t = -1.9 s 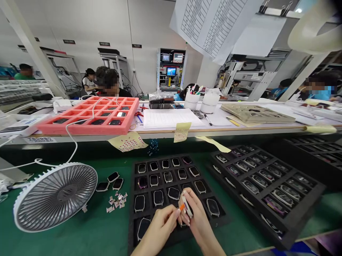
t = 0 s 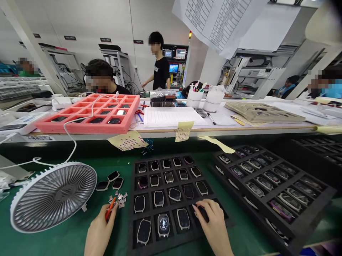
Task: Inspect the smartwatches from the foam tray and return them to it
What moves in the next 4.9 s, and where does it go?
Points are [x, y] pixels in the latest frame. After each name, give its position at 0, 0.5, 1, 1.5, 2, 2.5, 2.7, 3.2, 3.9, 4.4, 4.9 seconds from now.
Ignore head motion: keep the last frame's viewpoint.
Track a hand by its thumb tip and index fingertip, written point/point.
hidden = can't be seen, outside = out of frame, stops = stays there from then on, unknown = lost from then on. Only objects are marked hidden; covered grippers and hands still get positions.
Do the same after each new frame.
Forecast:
orange pry tool: [111, 208] [131, 205] [170, 209] [181, 210] [181, 213] [180, 214] [178, 210] [125, 202] [116, 211] [131, 209] [166, 208]
silver smartwatch: [183, 218] [180, 219] [186, 209] [187, 207] [187, 212] [185, 212] [184, 211] [177, 216] hidden hidden hidden
silver smartwatch: [164, 225] [164, 225] [164, 225] [164, 225] [164, 225] [164, 225] [164, 225] [164, 225] [158, 229] [160, 226] [170, 209]
left hand: [116, 207]/[114, 211] [139, 202]/[138, 202] [169, 209]/[172, 221] [179, 210]/[179, 228] [180, 212]/[180, 232] [180, 214]/[182, 232] [177, 209]/[178, 228] [135, 199]/[128, 213] [122, 207]/[124, 209] [134, 211]/[136, 215] [165, 210]/[167, 228]
right hand: [194, 209]/[195, 209] [177, 218]/[174, 201] [186, 198]/[181, 198] [184, 195]/[183, 201] [183, 195]/[183, 202] [183, 197]/[178, 196] [182, 197]/[178, 198] [173, 207]/[172, 211] [154, 222]/[154, 217] [157, 225]/[158, 224] [168, 191]/[166, 197]

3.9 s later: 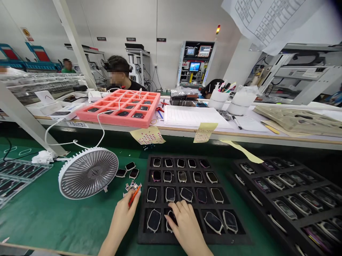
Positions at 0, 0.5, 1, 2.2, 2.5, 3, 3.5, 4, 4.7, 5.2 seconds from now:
orange pry tool: [134, 196] [148, 197] [183, 204] [160, 199] [127, 194] [129, 195] [147, 194] [174, 204] [175, 207] [160, 203]
silver smartwatch: [170, 221] [174, 218] [190, 204] [184, 203] [173, 219] [176, 222] stops
silver smartwatch: [154, 220] [154, 220] [154, 220] [154, 220] [154, 220] [152, 221] [164, 206] [179, 201] [179, 204] [173, 203]
left hand: [140, 193]/[140, 196] [151, 199]/[152, 203] [182, 204]/[182, 222] [167, 197]/[163, 210] [133, 192]/[130, 203] [135, 192]/[135, 192] [149, 196]/[152, 201] [171, 204]/[174, 221] [174, 207]/[176, 223] [169, 200]/[161, 213]
right hand: [167, 214]/[167, 209] [171, 217]/[172, 217] [186, 188]/[183, 193] [185, 193]/[181, 192] [171, 213]/[168, 211] [154, 221]/[147, 201] [163, 200]/[161, 191] [175, 186]/[175, 193] [174, 190]/[169, 188] [171, 194]/[169, 190]

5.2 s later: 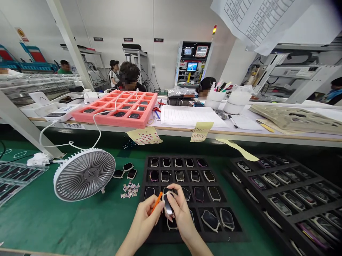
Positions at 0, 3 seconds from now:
black foam tray of smartwatches: [286, 193] [320, 194]
right hand: [167, 193]/[166, 190] [296, 222]/[292, 205]

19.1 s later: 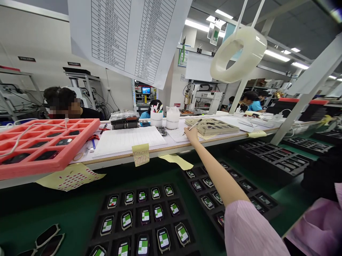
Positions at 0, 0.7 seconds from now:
thin pen: [194, 124] [170, 136]
right hand: [184, 129]/[185, 132] [173, 133]/[168, 130]

